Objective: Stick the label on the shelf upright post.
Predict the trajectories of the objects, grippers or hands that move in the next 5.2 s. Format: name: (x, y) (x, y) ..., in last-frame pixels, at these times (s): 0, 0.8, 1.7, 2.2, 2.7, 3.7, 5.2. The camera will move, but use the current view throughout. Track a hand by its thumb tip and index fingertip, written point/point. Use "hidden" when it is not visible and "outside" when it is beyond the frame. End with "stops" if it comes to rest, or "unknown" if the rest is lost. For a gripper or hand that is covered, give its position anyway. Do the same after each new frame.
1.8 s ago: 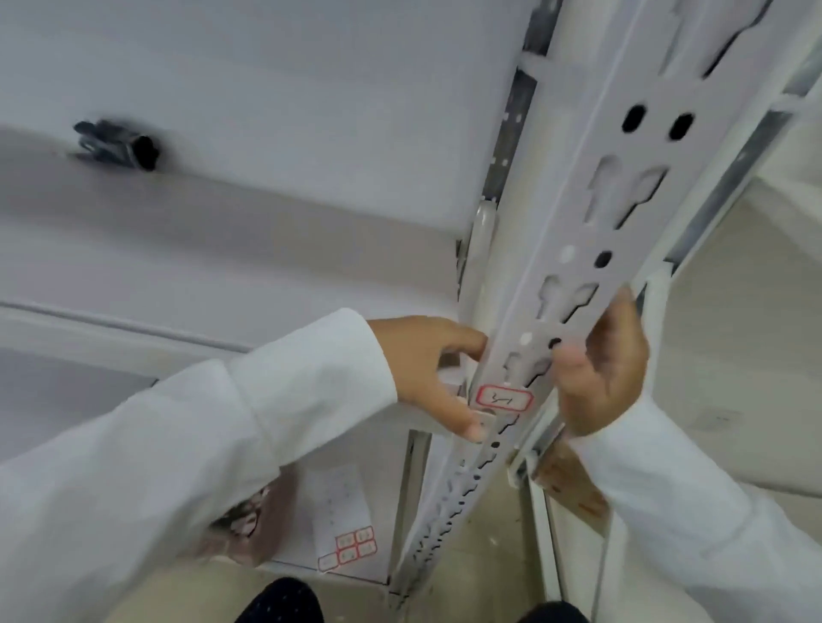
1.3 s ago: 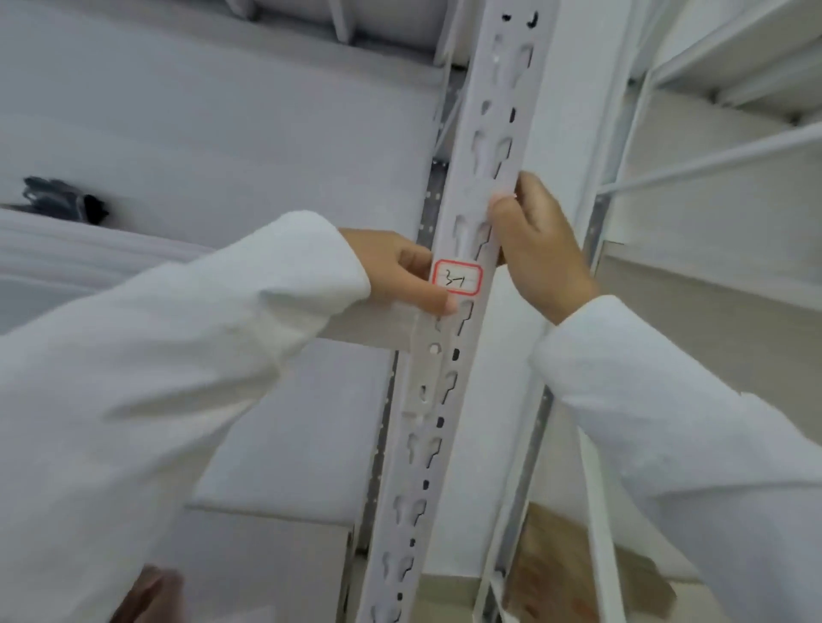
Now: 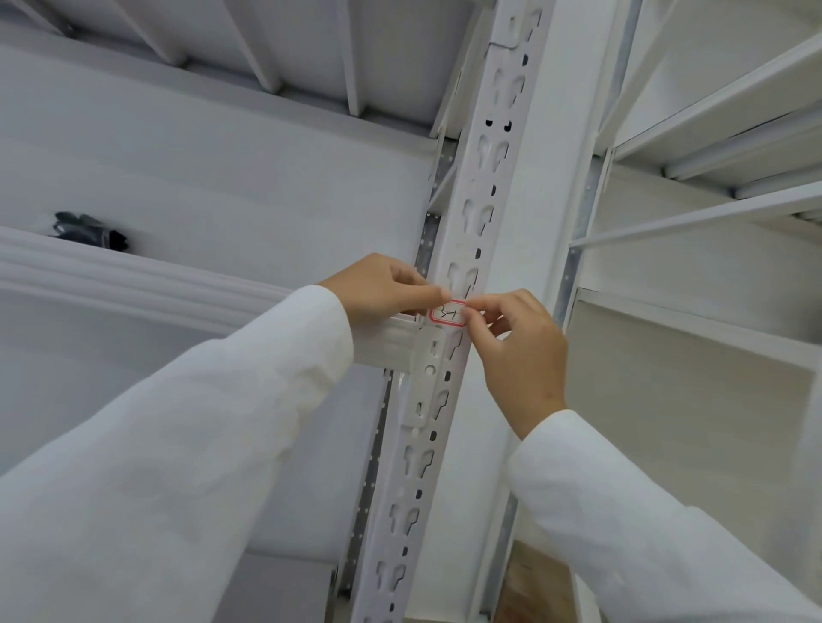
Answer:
right hand: (469, 306)/(463, 307) (466, 302)/(464, 306) (468, 301)/(465, 309) (475, 303)/(474, 310) (470, 294)/(476, 301) (476, 294)/(479, 299) (477, 309)/(468, 309)

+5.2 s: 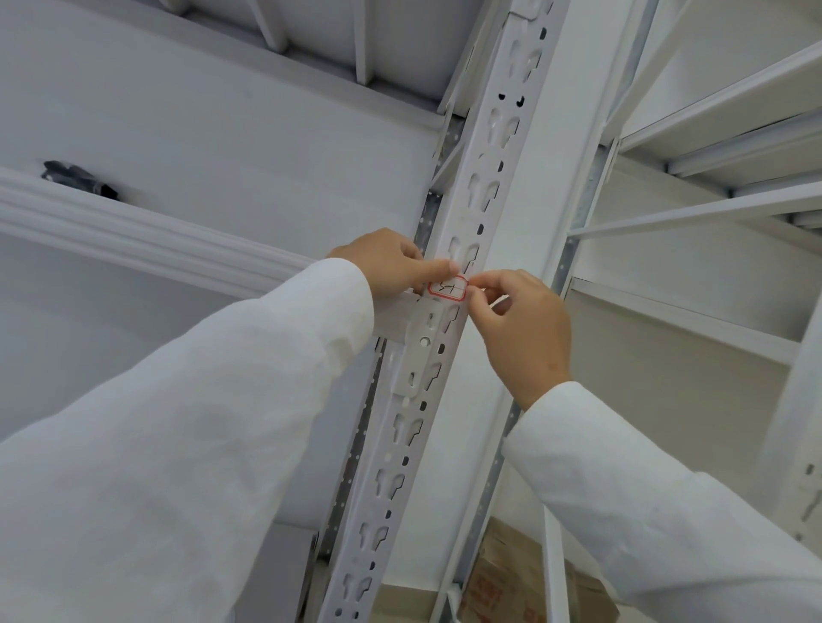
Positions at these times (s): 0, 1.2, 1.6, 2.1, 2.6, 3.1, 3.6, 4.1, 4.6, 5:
right hand: (475, 284)/(466, 284) (466, 292)/(461, 279) (461, 293)/(463, 284) (467, 279)/(462, 283) (474, 269)/(472, 278) (476, 276)/(475, 285) (476, 268)/(472, 281) (467, 272)/(468, 278) (461, 294)/(464, 301) (461, 277)/(462, 284)

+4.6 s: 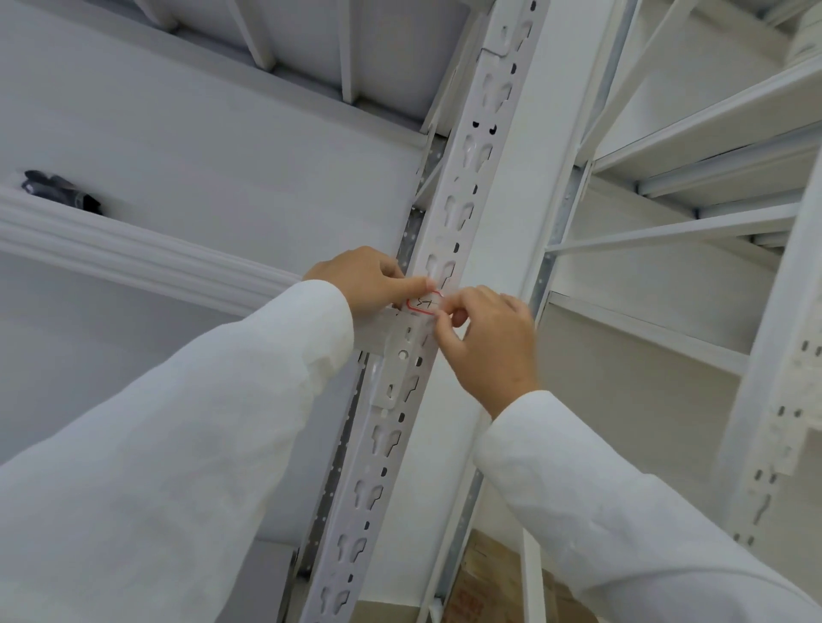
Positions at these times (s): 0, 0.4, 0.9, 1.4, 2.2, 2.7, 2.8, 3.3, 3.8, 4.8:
right hand: (438, 309)/(440, 316) (438, 292)/(439, 299) (445, 291)/(449, 296) (447, 283)/(453, 294) (446, 287)/(449, 297) (451, 292)/(452, 303) (447, 296)/(451, 302) (441, 296)/(441, 310) (450, 301)/(452, 310) (450, 306)/(446, 316)

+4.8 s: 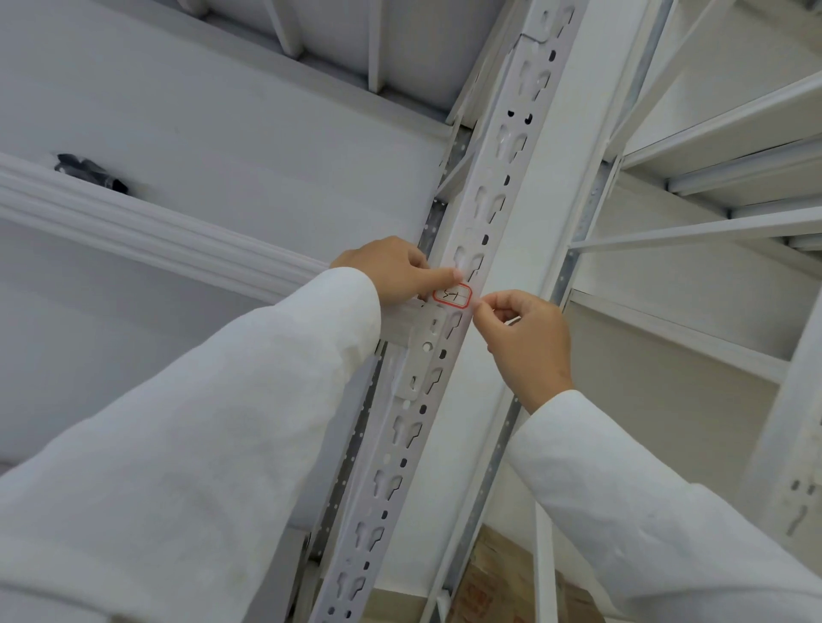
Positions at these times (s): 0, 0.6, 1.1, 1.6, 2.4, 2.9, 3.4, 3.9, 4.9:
left hand: (465, 268)/(429, 292) (464, 269)/(428, 293) (466, 268)/(429, 292) (463, 270)/(428, 294) (462, 265)/(427, 292) (459, 254)/(431, 289) (446, 282)/(433, 295) (449, 285)/(430, 292) (445, 302)/(437, 296)
right hand: (477, 299)/(473, 309) (472, 304)/(467, 313) (469, 295)/(468, 302) (468, 296)/(465, 310) (462, 300)/(460, 313) (459, 304)/(456, 314) (462, 293)/(468, 299) (453, 297)/(459, 308) (443, 271)/(445, 277)

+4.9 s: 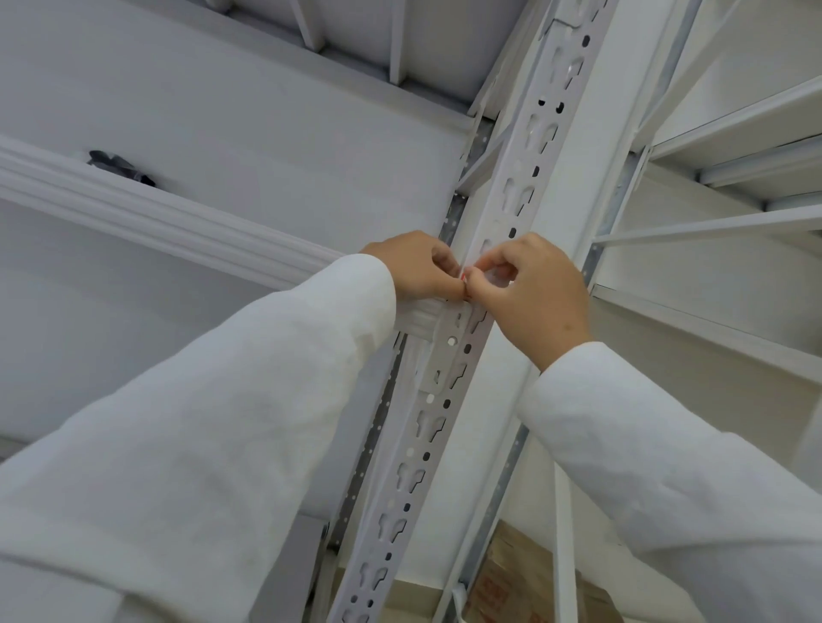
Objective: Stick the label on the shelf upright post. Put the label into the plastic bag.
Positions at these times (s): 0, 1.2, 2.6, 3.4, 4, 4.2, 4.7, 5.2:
red-bordered white label: (466, 280) (478, 283) (481, 289) (485, 294) (521, 344) (502, 323) (202, 433) (75, 550)
left hand: (471, 296)/(462, 290) (462, 296)/(461, 293) (460, 280)/(458, 293) (458, 281)/(457, 292) (469, 282)/(462, 298) (475, 280)/(465, 295) (261, 247)/(280, 235) (245, 263)/(268, 234)
right hand: (469, 265)/(471, 271) (480, 274)/(466, 266) (478, 282)/(474, 267) (502, 281)/(503, 286) (533, 337)/(528, 341) (517, 320)/(508, 323) (206, 435)/(209, 433) (89, 540)/(83, 564)

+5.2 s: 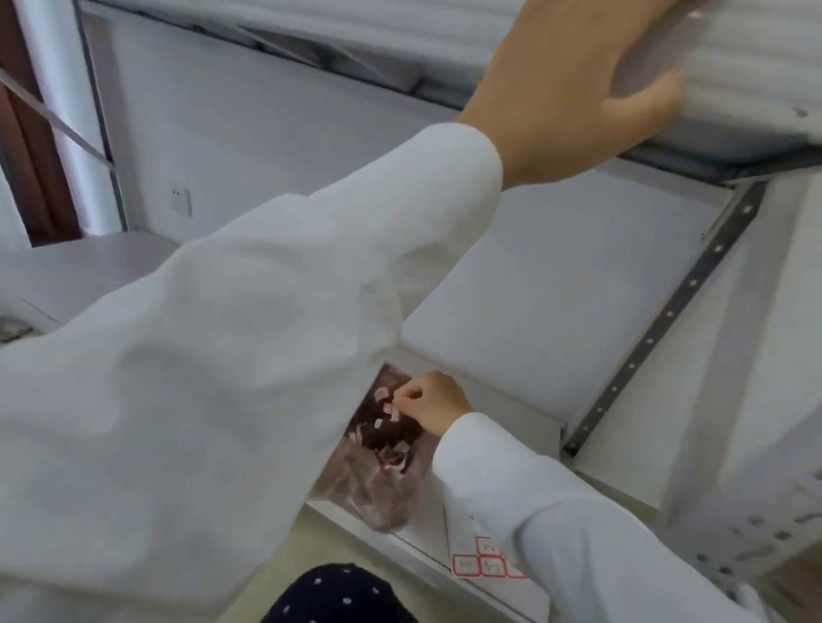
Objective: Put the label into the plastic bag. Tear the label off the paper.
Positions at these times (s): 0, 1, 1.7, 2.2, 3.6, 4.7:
left hand: (666, 60)/(677, 10) outside outside outside outside (351, 311)/(369, 300)
right hand: (401, 404)/(400, 423) (655, 339)/(641, 347) outside outside outside (423, 401)/(423, 403)

